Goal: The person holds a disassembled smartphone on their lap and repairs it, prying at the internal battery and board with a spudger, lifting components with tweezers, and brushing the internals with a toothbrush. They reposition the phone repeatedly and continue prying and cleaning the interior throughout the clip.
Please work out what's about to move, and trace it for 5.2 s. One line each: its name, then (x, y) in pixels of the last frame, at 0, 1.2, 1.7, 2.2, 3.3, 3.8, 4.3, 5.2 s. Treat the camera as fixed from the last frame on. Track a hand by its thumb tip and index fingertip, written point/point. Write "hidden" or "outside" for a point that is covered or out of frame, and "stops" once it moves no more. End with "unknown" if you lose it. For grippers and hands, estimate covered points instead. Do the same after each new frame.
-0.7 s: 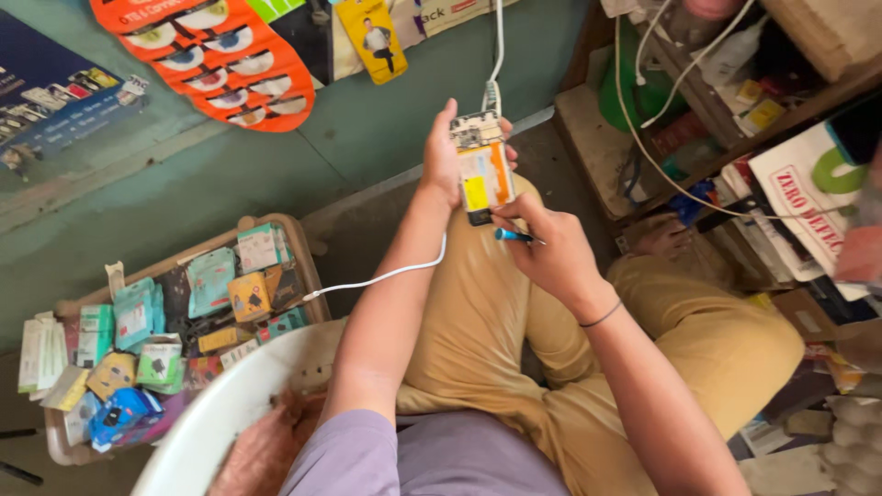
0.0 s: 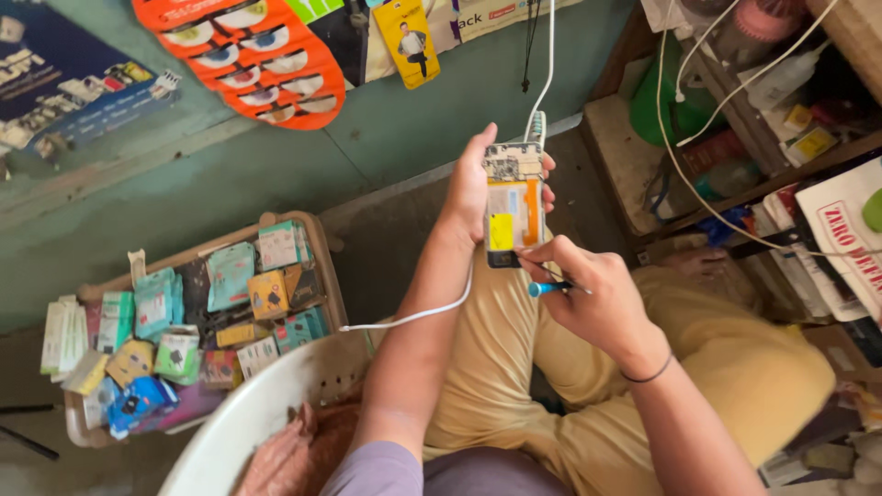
opened smartphone: (514, 204) (527, 215) (525, 215) (525, 211) (527, 215) stops
small blue screwdriver: (551, 288) (602, 143) (596, 171) (591, 171) (590, 166) (594, 157) (593, 160) (607, 262)
flat metal tweezers: (554, 273) (580, 139) (575, 165) (576, 164) (583, 156) (585, 151) (584, 153) (576, 153)
white toothbrush: (537, 130) (552, 127) (554, 137) (555, 134) (562, 130) stops
left hand: (493, 119)/(549, 159) (504, 133)/(559, 164) (504, 136)/(556, 167) (505, 128)/(549, 158) (520, 147)/(555, 167) (525, 157)/(561, 163) (522, 158)/(562, 169) (523, 158)/(565, 174)
right hand: (546, 278)/(535, 257) (554, 139)/(552, 128) (551, 164)/(563, 160) (549, 160)/(561, 159) (553, 154)/(556, 158) (557, 150)/(565, 143) (557, 151)/(562, 156) (607, 238)/(591, 237)

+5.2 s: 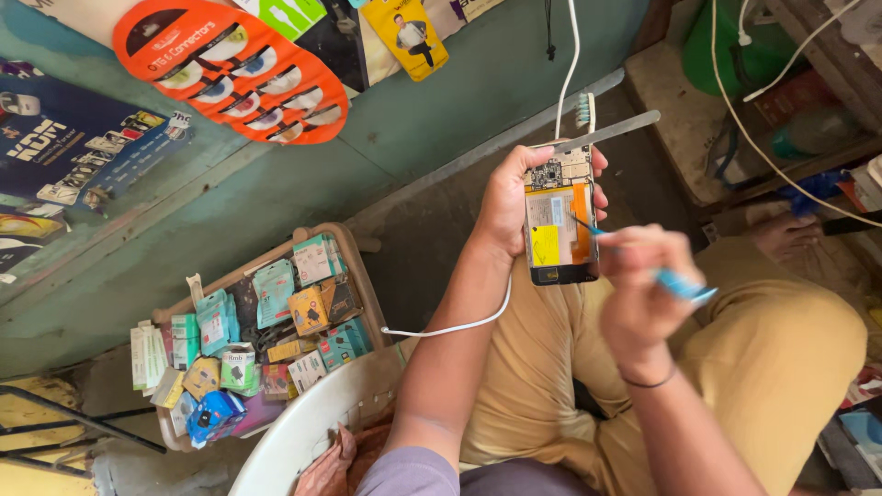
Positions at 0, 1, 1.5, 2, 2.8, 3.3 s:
opened smartphone: (561, 215) (560, 205) (560, 200) (559, 196) (560, 193) (567, 190)
small blue screwdriver: (648, 267) (562, 246) (559, 241) (557, 239) (555, 238) (572, 226)
flat metal tweezers: (605, 134) (606, 132) (604, 130) (603, 123) (604, 123) (608, 109)
left hand: (542, 147)/(593, 160) (543, 145)/(593, 155) (541, 144)/(592, 152) (544, 133)/(598, 146) (548, 130)/(601, 147) (555, 116)/(613, 130)
right hand: (645, 241)/(627, 238) (559, 241)/(557, 216) (556, 237)/(553, 215) (550, 233)/(550, 211) (551, 234)/(550, 213) (569, 223)/(573, 193)

